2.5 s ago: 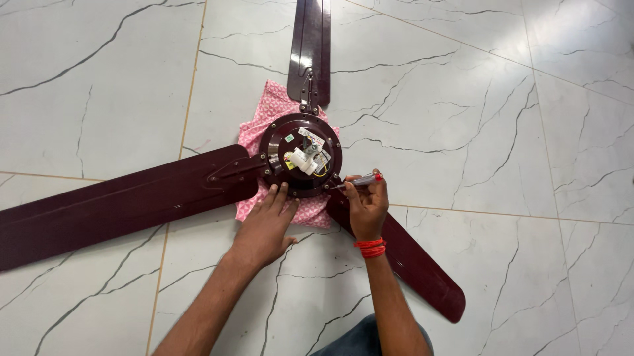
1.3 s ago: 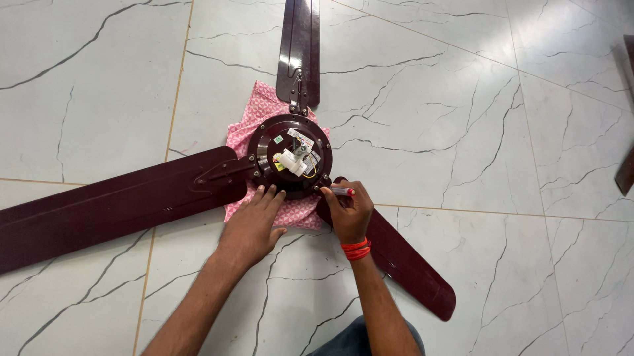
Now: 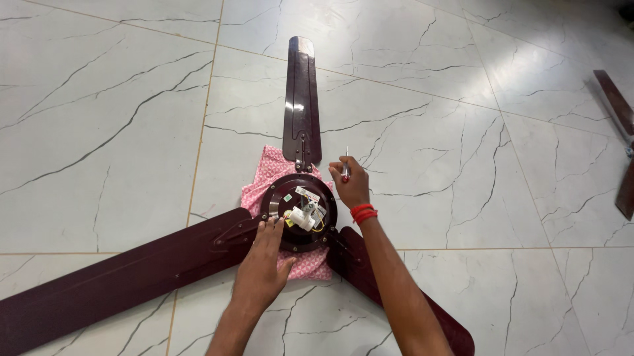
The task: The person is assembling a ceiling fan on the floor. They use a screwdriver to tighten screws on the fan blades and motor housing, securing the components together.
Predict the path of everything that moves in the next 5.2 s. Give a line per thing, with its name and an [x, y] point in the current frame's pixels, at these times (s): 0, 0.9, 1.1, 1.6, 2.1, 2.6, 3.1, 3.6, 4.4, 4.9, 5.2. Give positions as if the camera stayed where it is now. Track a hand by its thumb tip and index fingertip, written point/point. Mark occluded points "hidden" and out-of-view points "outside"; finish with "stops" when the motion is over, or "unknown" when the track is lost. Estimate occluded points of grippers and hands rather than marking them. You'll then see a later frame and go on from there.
small screwdriver with red cap: [346, 172] [331, 163] [331, 163] [327, 164] [331, 162] [331, 151] [338, 151] [345, 162] [346, 167] [341, 165] [339, 168]
maroon fan blade: [301, 102] [301, 102] [301, 102] [310, 105] [309, 103] [310, 96] [311, 98] [311, 107] stops
left hand: [293, 259]/[279, 217] [291, 167]/[286, 174] [294, 167]/[289, 170] [290, 171]/[291, 166] [295, 167]/[297, 161] [293, 165]/[295, 163] [293, 163]/[293, 159] [288, 166]/[283, 171] [285, 164]/[282, 170] [288, 164]/[287, 171] [289, 163]/[289, 169]
right hand: [332, 168]/[339, 160] [320, 160]/[332, 154] [321, 159]/[329, 155] [318, 160]/[325, 155] [323, 158]/[333, 150] [322, 150]/[332, 145] [326, 148]/[337, 143] [329, 157]/[340, 154] [328, 162]/[340, 158] [326, 161]/[335, 158] [326, 160]/[334, 158]

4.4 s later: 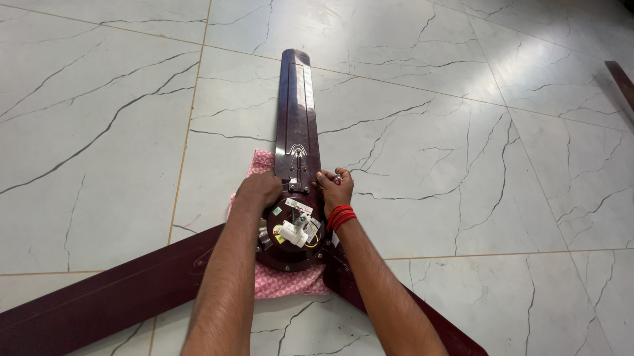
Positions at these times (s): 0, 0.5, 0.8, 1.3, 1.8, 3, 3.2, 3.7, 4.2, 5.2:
small screwdriver with red cap: [338, 178] [333, 176] [331, 179] [319, 195] [314, 198] [314, 191] [312, 190] [319, 184] [335, 173] [333, 178]
left hand: [271, 179]/[269, 185] [275, 178]/[276, 185] [275, 177]/[278, 183] [274, 213]/[264, 196] [294, 291]/[279, 257] stops
right hand: [319, 173]/[332, 168] [316, 172]/[326, 168] [316, 171]/[325, 169] [306, 197]/[309, 190] [309, 197]/[306, 190] [313, 194]/[305, 183] [316, 192]/[305, 180] [310, 191]/[310, 179] [325, 174]/[330, 166] [316, 176]/[326, 172]

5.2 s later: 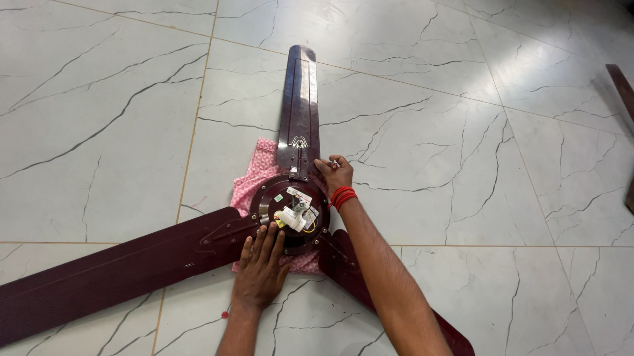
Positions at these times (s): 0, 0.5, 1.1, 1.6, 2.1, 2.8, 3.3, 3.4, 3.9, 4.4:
small screwdriver with red cap: [334, 164] [335, 169] [342, 168] [317, 177] [319, 180] [315, 177] stops
right hand: [318, 162]/[327, 158] [319, 165]/[330, 161] [330, 161]/[337, 159] [310, 176]/[309, 172] [306, 175]/[308, 174] [308, 173]/[309, 170] [306, 174]/[306, 165] stops

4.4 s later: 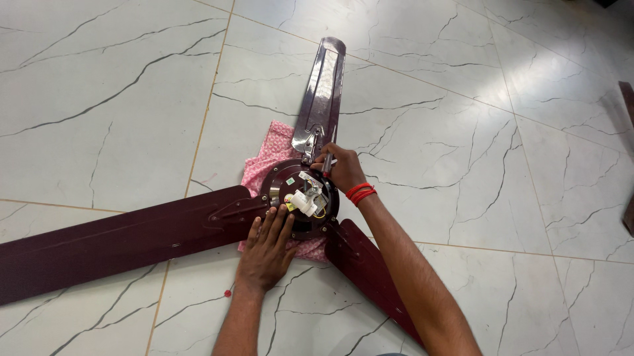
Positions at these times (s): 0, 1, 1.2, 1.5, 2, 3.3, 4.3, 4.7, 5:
small screwdriver with red cap: [328, 163] [346, 155] [335, 146] [327, 143] [324, 142] [319, 140] [336, 151] stops
right hand: [315, 163]/[322, 156] [331, 152]/[336, 142] [325, 154]/[337, 133] [316, 152]/[330, 125] [316, 150]/[328, 118] [312, 149]/[318, 123] [329, 153]/[337, 132] [330, 156]/[339, 144] [327, 156]/[338, 149]

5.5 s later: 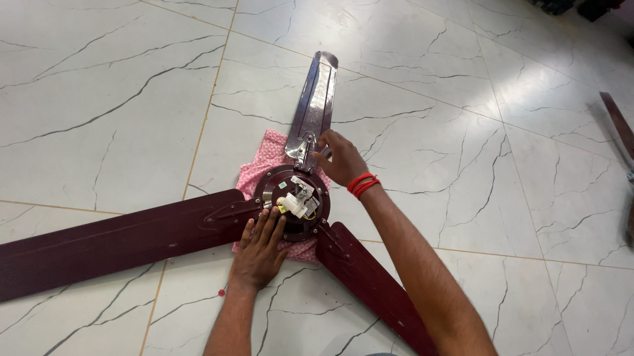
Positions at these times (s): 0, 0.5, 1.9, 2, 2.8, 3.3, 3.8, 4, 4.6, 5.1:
small screwdriver with red cap: [322, 156] [324, 159] [324, 159] [317, 159] [316, 162] [310, 151] [309, 150] [309, 154] [303, 160] [307, 161]
right hand: [313, 155]/[321, 144] [319, 158]/[320, 149] [321, 161]/[339, 170] [315, 155]/[336, 161] [317, 161]/[327, 163] [314, 161]/[318, 158] [313, 164]/[320, 159] [313, 161]/[324, 162] [316, 154]/[318, 158] [312, 156]/[309, 157]

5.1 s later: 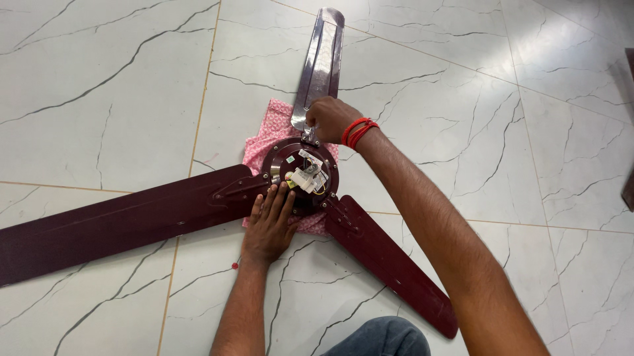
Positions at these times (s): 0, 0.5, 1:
small screwdriver with red cap: [312, 131] [319, 127] [346, 121]
right hand: [317, 125]/[315, 125] [317, 131]/[323, 126] [336, 121]/[351, 111]

